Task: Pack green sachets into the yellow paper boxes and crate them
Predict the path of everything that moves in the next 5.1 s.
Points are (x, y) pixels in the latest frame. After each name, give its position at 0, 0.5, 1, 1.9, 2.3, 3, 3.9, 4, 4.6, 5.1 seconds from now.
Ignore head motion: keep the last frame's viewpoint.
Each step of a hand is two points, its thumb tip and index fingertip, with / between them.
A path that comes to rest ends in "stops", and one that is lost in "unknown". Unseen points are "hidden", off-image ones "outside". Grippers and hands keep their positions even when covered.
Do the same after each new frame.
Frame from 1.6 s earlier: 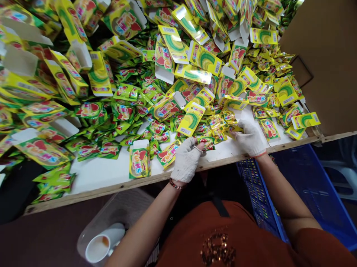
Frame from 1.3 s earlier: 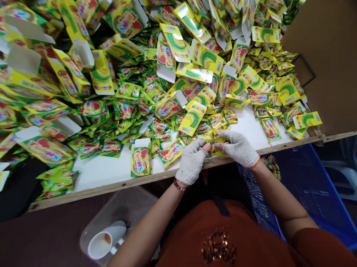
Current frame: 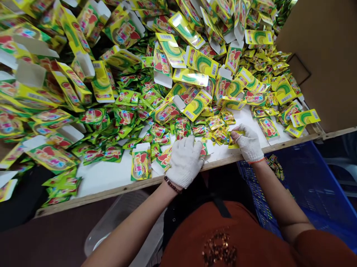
yellow paper box: (200, 149) (207, 149) (212, 151) (209, 147) (205, 152) (201, 153) (277, 164) (321, 188) hidden hidden
bunch of green and yellow sachets: (234, 140) (220, 140) (214, 139) hidden hidden hidden hidden hidden hidden hidden
bunch of green and yellow sachets: hidden hidden hidden hidden hidden hidden hidden hidden (197, 142) (206, 149)
left hand: (201, 153)/(200, 148) (207, 157)/(207, 140) (208, 158)/(215, 141) (211, 151)/(208, 132) (203, 152)/(198, 143) (198, 146)/(199, 146) (188, 144)/(190, 138) (191, 147)/(192, 143) (195, 138)/(193, 140) (208, 149)/(203, 147)
right hand: (230, 132)/(233, 133) (218, 133)/(219, 133) (217, 136)/(214, 136) (217, 150)/(215, 155) (212, 146)/(212, 141) (204, 145)/(202, 145) (268, 130)/(240, 126) (271, 126)/(243, 127) (223, 139)/(224, 137) (209, 143)/(210, 133)

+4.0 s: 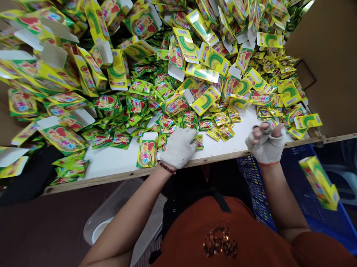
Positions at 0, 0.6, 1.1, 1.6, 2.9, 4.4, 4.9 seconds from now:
yellow paper box: (173, 148) (173, 148) (173, 148) (179, 141) (204, 143) (206, 145) (205, 146)
bunch of green and yellow sachets: hidden (203, 135) (212, 141) (214, 140) (216, 137) hidden hidden
left hand: (197, 140)/(198, 136) (202, 131)/(199, 133) (214, 142)/(209, 140) (186, 144)/(175, 129) (201, 150)/(202, 136) (203, 142)/(201, 135) (202, 138)/(203, 139)
right hand: (276, 124)/(249, 124) (228, 134)/(229, 133) (215, 137)/(216, 127) (216, 138)/(215, 134) (215, 137)/(215, 131) (211, 141)/(210, 133) (208, 137)/(205, 137)

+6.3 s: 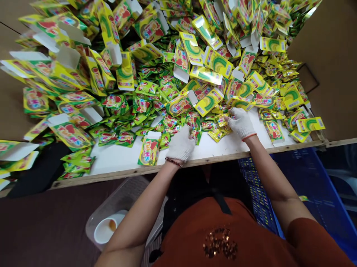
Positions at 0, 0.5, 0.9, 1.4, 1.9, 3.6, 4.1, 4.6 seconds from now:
yellow paper box: (149, 151) (149, 151) (149, 151) (171, 149) (192, 148) hidden hidden (214, 142)
bunch of green and yellow sachets: hidden (224, 125) (210, 139) (210, 140) (209, 139) hidden hidden hidden
left hand: (194, 138)/(192, 132) (194, 141)/(192, 137) (206, 138)/(197, 143) (178, 147)/(164, 135) (190, 157)/(189, 140) unknown
right hand: (224, 118)/(227, 117) (223, 128)/(228, 129) (210, 139)/(217, 141) (209, 139)/(212, 135) (208, 137)/(209, 133) (212, 137)/(214, 140) unknown

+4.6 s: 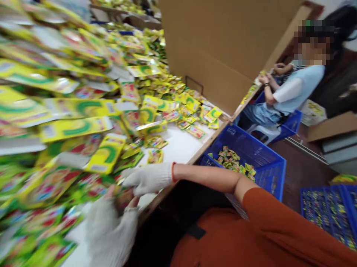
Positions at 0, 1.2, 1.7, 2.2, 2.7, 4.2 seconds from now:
yellow paper box: (124, 197) (127, 204) (134, 206) (229, 166) hidden hidden
yellow paper box: (46, 186) (46, 186) (46, 186) (46, 186) (46, 186) (110, 205)
bunch of green and yellow sachets: hidden hidden hidden hidden (147, 163) (131, 178)
left hand: (135, 196)/(125, 186) (103, 204)/(113, 203) (116, 217)/(120, 208) (98, 192)/(95, 181) (96, 205)/(85, 216) (122, 207)/(100, 204)
right hand: (133, 196)/(133, 200) (113, 197)/(118, 197) (126, 205)/(124, 207) (149, 156)/(155, 153) (145, 160)/(154, 159) (123, 176)/(132, 171)

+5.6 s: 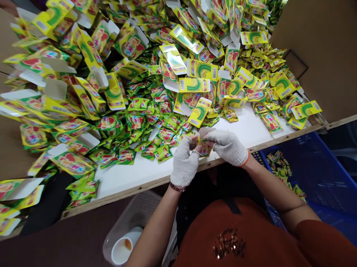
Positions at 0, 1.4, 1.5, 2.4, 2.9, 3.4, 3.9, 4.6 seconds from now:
bunch of green and yellow sachets: hidden hidden hidden (228, 118) (210, 140) (218, 142) (210, 137) (213, 146)
left hand: (202, 146)/(199, 138) (199, 156)/(202, 151) (197, 153)/(199, 147) (214, 142)/(211, 135) (198, 133)/(200, 134) (202, 136)/(198, 139) (206, 138)/(202, 142) (208, 143)/(206, 147)
right hand: (208, 142)/(205, 144) (205, 152)/(204, 154) (207, 148)/(205, 147) (232, 124)/(232, 123) (212, 141)/(212, 133) (220, 142)/(220, 139) (210, 135)/(216, 137) (217, 145)/(224, 145)

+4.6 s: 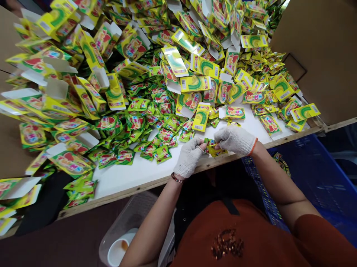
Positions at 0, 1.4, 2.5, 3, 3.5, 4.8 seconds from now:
yellow paper box: (201, 117) (202, 113) (204, 147) (208, 148) (208, 145) (204, 151)
bunch of green and yellow sachets: (213, 147) (226, 129) (219, 141) (216, 144) hidden hidden
left hand: (207, 144)/(205, 148) (204, 126)/(199, 117) (201, 156)/(203, 139) (204, 156)/(206, 139) (205, 152)/(204, 134) (202, 146)/(203, 145)
right hand: (217, 146)/(223, 146) (227, 127)/(229, 123) (214, 141)/(215, 137) (216, 140)/(216, 143) (214, 140)/(210, 137) (206, 141)/(205, 144)

